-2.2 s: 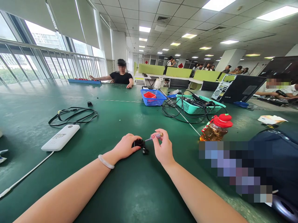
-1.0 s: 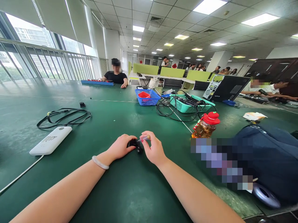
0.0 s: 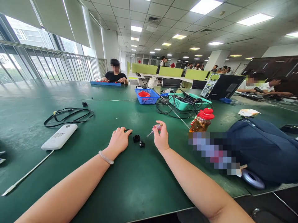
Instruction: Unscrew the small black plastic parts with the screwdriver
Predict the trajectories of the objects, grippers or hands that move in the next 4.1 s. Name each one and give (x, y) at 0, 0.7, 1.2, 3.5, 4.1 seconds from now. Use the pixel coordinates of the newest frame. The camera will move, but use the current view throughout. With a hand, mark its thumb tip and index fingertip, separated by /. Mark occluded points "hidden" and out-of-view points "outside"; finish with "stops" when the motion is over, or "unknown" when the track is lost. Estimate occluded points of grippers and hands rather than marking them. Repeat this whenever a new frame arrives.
bunch of small black plastic parts: (138, 141) (139, 142) (139, 141) (56, 160) (55, 159)
left hand: (128, 134)/(132, 130) (141, 144)/(142, 135) (142, 146)/(142, 141) (51, 159)/(57, 148) (53, 155)/(58, 147)

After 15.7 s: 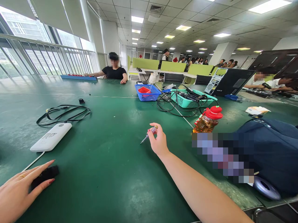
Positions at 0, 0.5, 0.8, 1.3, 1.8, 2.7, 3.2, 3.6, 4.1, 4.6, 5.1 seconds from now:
small clear-handled screwdriver: (150, 133) (150, 133) (148, 134) (146, 134) (146, 135) stops
black plastic block: hidden hidden (128, 137) (135, 134) (133, 135) stops
right hand: (149, 130)/(149, 126) (149, 130)/(149, 126) (148, 132)/(147, 127) (144, 135)/(142, 130) (144, 136)/(141, 131) (143, 137)/(140, 131) stops

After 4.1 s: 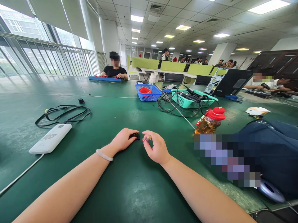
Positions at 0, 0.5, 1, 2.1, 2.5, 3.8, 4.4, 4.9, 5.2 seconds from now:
small clear-handled screwdriver: (147, 138) (147, 137) (147, 137) (146, 138) (146, 138) (143, 146) (140, 147) stops
right hand: (145, 139)/(142, 134) (145, 139)/(142, 134) (145, 140)/(141, 134) (145, 140)/(141, 135) (145, 140)/(141, 135) (138, 144)/(138, 146) (137, 146)/(137, 149) stops

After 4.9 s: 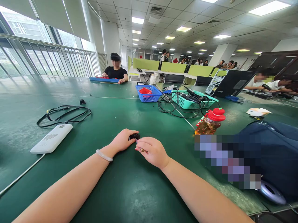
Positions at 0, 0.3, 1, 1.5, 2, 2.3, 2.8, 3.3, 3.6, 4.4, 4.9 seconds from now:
small clear-handled screwdriver: (140, 147) (140, 147) (140, 148) (141, 149) (140, 150) (141, 153) (140, 154) (141, 155) (141, 155) (141, 154) (142, 150)
right hand: (137, 147)/(136, 149) (137, 147)/(136, 149) (137, 147)/(136, 150) (137, 147)/(136, 149) (136, 149)/(137, 151) (135, 152)/(138, 153) (134, 154)/(139, 155) (134, 155)/(139, 155) (135, 154)/(139, 155) (135, 152)/(138, 154) (136, 149)/(139, 151)

